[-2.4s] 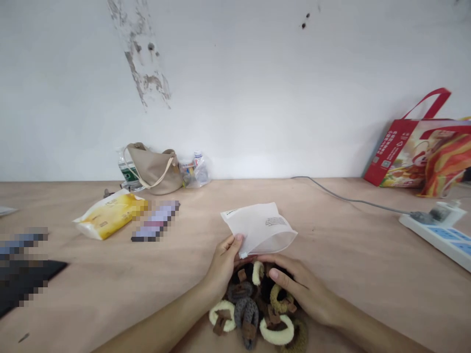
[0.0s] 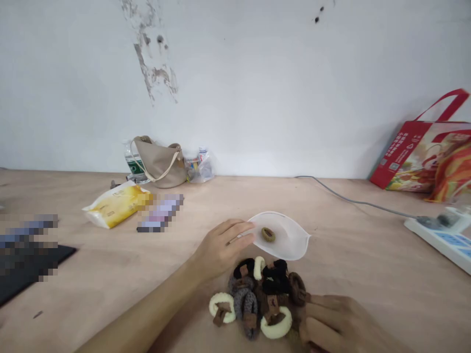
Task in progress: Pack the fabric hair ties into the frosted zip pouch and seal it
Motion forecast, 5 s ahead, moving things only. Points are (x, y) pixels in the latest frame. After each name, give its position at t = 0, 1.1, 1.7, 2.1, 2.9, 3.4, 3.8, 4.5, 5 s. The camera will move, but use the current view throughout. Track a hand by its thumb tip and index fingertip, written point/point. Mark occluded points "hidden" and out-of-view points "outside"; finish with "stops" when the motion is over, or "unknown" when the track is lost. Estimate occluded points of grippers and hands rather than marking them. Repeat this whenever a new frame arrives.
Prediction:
cream hair tie: (276, 322) (279, 231) (275, 232) (275, 232) (276, 232) (277, 235) hidden hidden hidden
cream hair tie: hidden hidden hidden hidden (288, 296) (289, 292) (285, 239) (260, 236) (256, 239)
black hair tie: hidden hidden (274, 292) (274, 292) (300, 291) (305, 293) (311, 294) (284, 256) (270, 237)
dark brown hair tie: (297, 288) (297, 288) (297, 288) (309, 302) hidden hidden hidden hidden hidden
dark brown hair tie: (275, 303) (275, 303) (282, 242) (271, 242) hidden hidden hidden hidden hidden
right hand: (302, 335)/outside (300, 268)/(287, 261) (309, 269)/(299, 261) (325, 308)/(309, 315) (305, 289)/(293, 291) (310, 306)/(293, 311) (312, 262)/(302, 261) (302, 282)/(288, 282) (304, 307)/(293, 314)

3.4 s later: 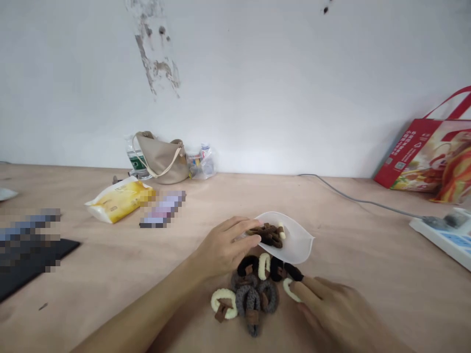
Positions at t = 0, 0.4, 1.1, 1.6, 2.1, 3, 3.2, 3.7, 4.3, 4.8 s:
cream hair tie: (264, 266) (264, 266) (264, 266) (264, 266) (264, 266) (287, 293) (288, 238) (276, 244) (277, 246) hidden
cream hair tie: (292, 289) (291, 237) (265, 234) (260, 236) (259, 234) stops
gray hair tie: (249, 309) (249, 309) (249, 309) (249, 309) (249, 309) (249, 309) (249, 309) (255, 334) (279, 235) hidden
gray hair tie: (267, 296) (267, 296) (267, 296) (267, 296) (272, 297) (283, 240) hidden hidden hidden hidden
gray hair tie: hidden hidden hidden hidden hidden hidden hidden (258, 292) (262, 312) (278, 238)
black hair tie: (311, 291) (317, 293) (289, 254) (275, 234) (274, 234) hidden hidden hidden hidden hidden
right hand: (313, 303)/(297, 308) (318, 261)/(308, 259) (307, 280)/(293, 280) (308, 304)/(296, 311) (272, 313)/(273, 322) (295, 302)/(287, 316) (312, 280)/(289, 277) (256, 324)/(262, 332) (258, 326)/(267, 336) (233, 322)/(225, 314)

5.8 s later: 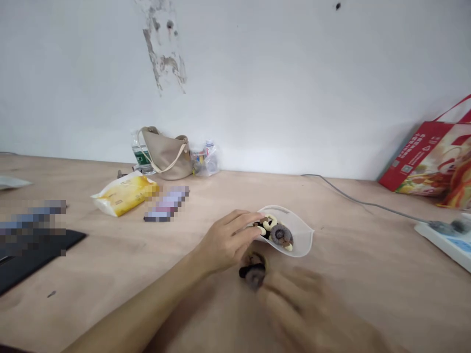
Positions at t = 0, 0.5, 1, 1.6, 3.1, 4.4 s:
frosted zip pouch: (285, 231) (284, 231) (282, 227) (265, 222) (293, 257) (278, 265)
gray hair tie: (255, 277) (276, 217) (274, 215) hidden hidden hidden
black hair tie: (247, 272) (248, 286) (269, 227) (265, 221) hidden hidden
tan hair tie: (254, 259) (254, 259) (251, 258) (266, 211) hidden hidden
left hand: (252, 234)/(266, 236) (252, 234)/(265, 236) (250, 231)/(261, 233) (245, 222)/(253, 224) (240, 237)/(241, 248) (282, 281)/(274, 241)
right hand: (270, 293)/(260, 295) (249, 303)/(247, 308) (268, 278)/(254, 276) (295, 232)/(281, 222) (248, 239)/(247, 242) (273, 291)/(275, 243)

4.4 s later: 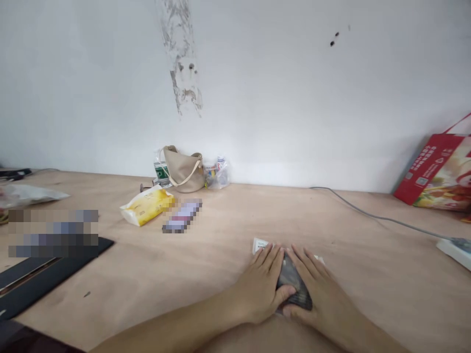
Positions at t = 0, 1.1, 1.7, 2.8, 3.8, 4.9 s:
frosted zip pouch: (289, 277) (287, 273) (296, 271) (291, 256) (267, 197) (279, 236)
left hand: (294, 293)/(285, 252) (334, 331)/(336, 334) (275, 288)/(278, 298) (262, 251)/(259, 267) (254, 205)/(256, 206) (264, 238)/(266, 233)
right hand: (285, 305)/(286, 255) (340, 304)/(329, 291) (343, 291)/(338, 283) (318, 272)/(305, 274) (284, 219)/(281, 214) (305, 248)/(289, 236)

